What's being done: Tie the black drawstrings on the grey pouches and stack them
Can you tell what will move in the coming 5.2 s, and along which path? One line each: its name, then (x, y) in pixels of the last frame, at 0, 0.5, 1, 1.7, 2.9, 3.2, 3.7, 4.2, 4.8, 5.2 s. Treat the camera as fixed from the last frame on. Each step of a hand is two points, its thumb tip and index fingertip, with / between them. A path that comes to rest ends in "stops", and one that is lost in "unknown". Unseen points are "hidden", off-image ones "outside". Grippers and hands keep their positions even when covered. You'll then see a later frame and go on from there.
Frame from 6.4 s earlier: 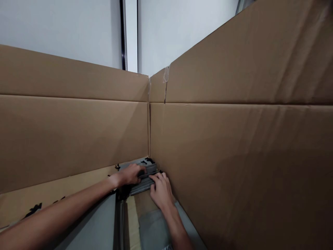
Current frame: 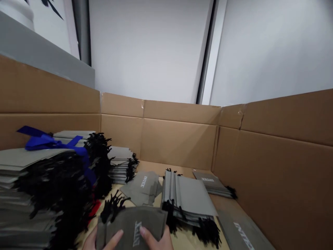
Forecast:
stack of grey INTEX pouches with black drawstrings: hidden (124, 238) (131, 236) (130, 236) (133, 233) (134, 232) (134, 232) (134, 232) (134, 235) (136, 232)

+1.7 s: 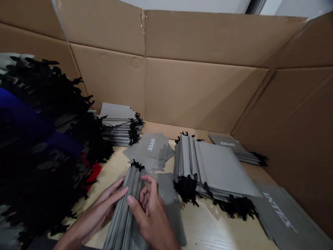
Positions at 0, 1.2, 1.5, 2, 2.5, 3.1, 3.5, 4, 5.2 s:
stack of grey INTEX pouches with black drawstrings: (134, 210) (137, 210) (139, 208) (140, 208) (139, 210) (140, 210) (141, 210) stops
left hand: (125, 187)/(126, 177) (130, 182)/(129, 173) (124, 183)/(127, 176) (129, 184)/(127, 174) (128, 185)/(127, 174) (125, 185)/(124, 177) (135, 190)/(136, 175) (131, 187)/(132, 174) (129, 189)/(133, 174)
right hand: (133, 197)/(140, 179) (145, 195)/(144, 190) (149, 193)/(143, 199) (144, 199)/(143, 187) (136, 197)/(144, 198) (143, 197)/(144, 196) (135, 203)/(146, 196) (146, 199)/(144, 197) (144, 202)/(146, 188)

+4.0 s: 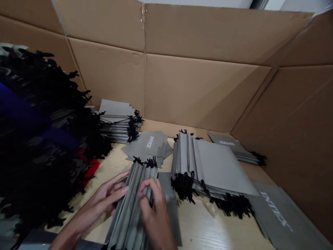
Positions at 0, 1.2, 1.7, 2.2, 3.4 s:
right hand: (142, 196)/(140, 194) (140, 199)/(142, 185) (136, 199)/(140, 195) (146, 199)/(145, 191) (149, 182)/(153, 167)

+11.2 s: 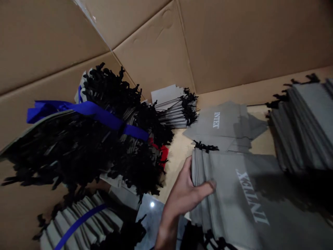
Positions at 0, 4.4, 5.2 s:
stack of grey INTEX pouches with black drawstrings: (242, 198) (240, 199) (234, 194)

